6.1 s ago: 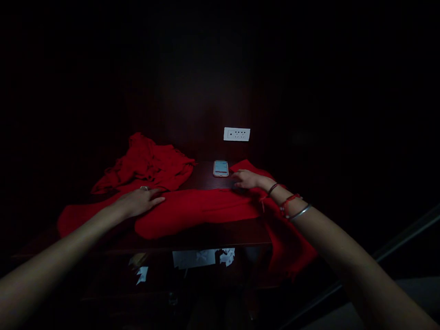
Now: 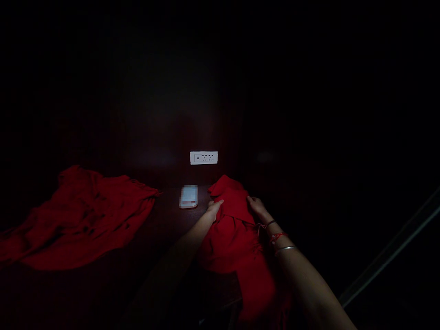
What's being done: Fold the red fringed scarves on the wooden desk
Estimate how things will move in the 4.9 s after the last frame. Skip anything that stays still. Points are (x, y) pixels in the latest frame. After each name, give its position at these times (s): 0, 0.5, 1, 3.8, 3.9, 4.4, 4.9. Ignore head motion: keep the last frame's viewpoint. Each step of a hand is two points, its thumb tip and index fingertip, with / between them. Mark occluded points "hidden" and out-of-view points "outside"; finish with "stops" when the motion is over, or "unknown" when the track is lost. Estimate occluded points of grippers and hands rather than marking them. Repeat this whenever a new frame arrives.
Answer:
red fringed scarf: (232, 231) (187, 184) (168, 252) (165, 247) (165, 247) (160, 246) (152, 247)
left hand: (224, 199)/(221, 199) (172, 141)/(168, 133) (139, 218)/(140, 209) (66, 254)/(67, 247) (62, 254)/(64, 247) (54, 255)/(53, 248) (40, 266)/(36, 267)
right hand: (247, 199)/(244, 200) (201, 174)/(202, 164) (181, 242)/(200, 218) (240, 203)/(236, 201) (226, 241)/(215, 225) (258, 203)/(256, 207) (215, 227)/(212, 228)

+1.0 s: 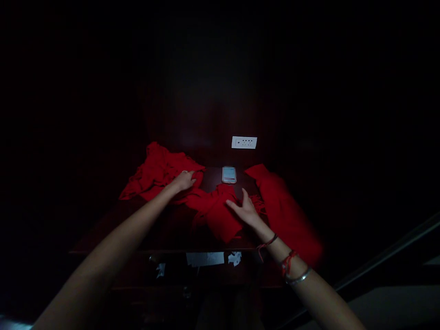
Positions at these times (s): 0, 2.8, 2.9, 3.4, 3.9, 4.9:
red fringed scarf: (219, 207) (215, 205) (215, 205) (213, 203) (206, 203) (204, 204)
left hand: (200, 182)/(199, 176) (159, 196)/(157, 192) (157, 195)/(156, 192) (154, 195)/(151, 191) (148, 199)/(145, 199) (160, 212)/(164, 207)
right hand: (230, 202)/(241, 189) (276, 184)/(273, 182) (262, 210)/(252, 197) (294, 186)/(291, 189) (253, 199)/(249, 199) (200, 199)/(202, 189)

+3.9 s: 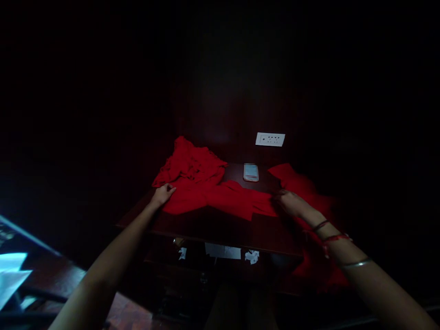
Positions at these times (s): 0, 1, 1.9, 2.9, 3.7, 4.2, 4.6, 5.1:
red fringed scarf: (227, 199) (225, 200) (228, 201) (236, 197) (240, 209) (250, 211) (247, 207) (250, 204)
left hand: (175, 189)/(172, 189) (185, 202)/(188, 198) (161, 205)/(176, 198) (182, 181)/(178, 174) (213, 203)/(214, 192) (241, 222)/(240, 197) (234, 215)/(231, 191) unknown
right hand: (277, 201)/(273, 200) (221, 195)/(223, 185) (258, 210)/(244, 198) (256, 195)/(257, 189) (312, 197)/(309, 193) (304, 201)/(304, 203) (321, 219)/(316, 219) (337, 190)/(339, 192)

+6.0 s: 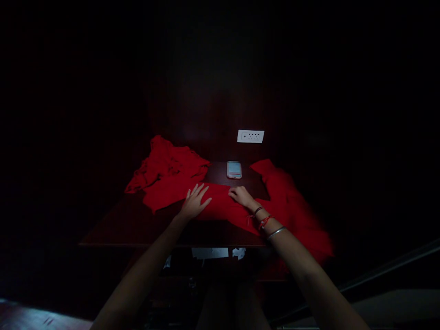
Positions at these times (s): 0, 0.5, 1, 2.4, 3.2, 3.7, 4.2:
red fringed scarf: (220, 204) (217, 202) (210, 203) (205, 207) (211, 203) (211, 209) (213, 208)
left hand: (210, 199)/(208, 187) (208, 197)/(204, 184) (191, 205)/(190, 194) (158, 191)/(146, 186) (167, 204)/(161, 190) (150, 189)/(149, 185) (152, 193)/(142, 184)
right hand: (228, 194)/(228, 196) (230, 184)/(230, 179) (233, 213)/(226, 201) (186, 186)/(189, 175) (184, 217)/(181, 205) (199, 189)/(200, 188) (207, 194)/(210, 181)

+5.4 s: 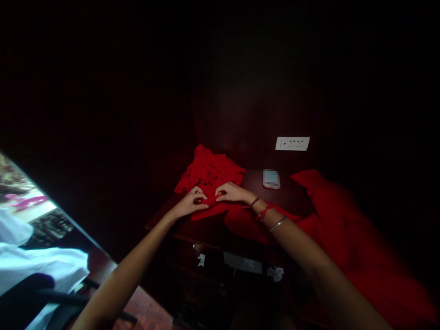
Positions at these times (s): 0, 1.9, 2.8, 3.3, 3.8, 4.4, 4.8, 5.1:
red fringed scarf: (244, 219) (236, 222) (242, 222) (240, 220) (246, 213) (357, 216) (353, 222) (358, 211)
left hand: (208, 207)/(208, 203) (190, 200)/(181, 193) unknown
right hand: (218, 202)/(216, 201) (207, 178)/(200, 165) (240, 205)/(244, 192) (248, 212)/(248, 208) (254, 206)/(250, 201) (385, 203)/(387, 201) (378, 210)/(380, 210) (379, 193)/(382, 195)

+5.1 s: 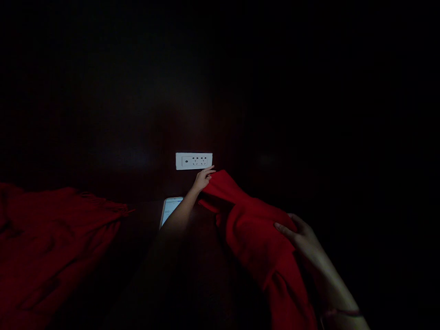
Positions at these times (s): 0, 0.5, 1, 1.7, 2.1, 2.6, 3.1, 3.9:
red fringed scarf: (261, 238) (252, 250) (270, 294) outside outside outside (278, 315) (280, 323)
left hand: (210, 179)/(217, 174) (210, 193)/(214, 191) (223, 255)/(216, 245) outside outside (259, 322)/(235, 276) (257, 303)/(241, 262) (253, 287)/(247, 263)
right hand: (276, 224)/(276, 221) (268, 243)/(278, 222) (296, 292)/(297, 245) outside/(335, 252) outside/(355, 283) outside/(304, 293) (303, 279)/(296, 249) (290, 260)/(280, 243)

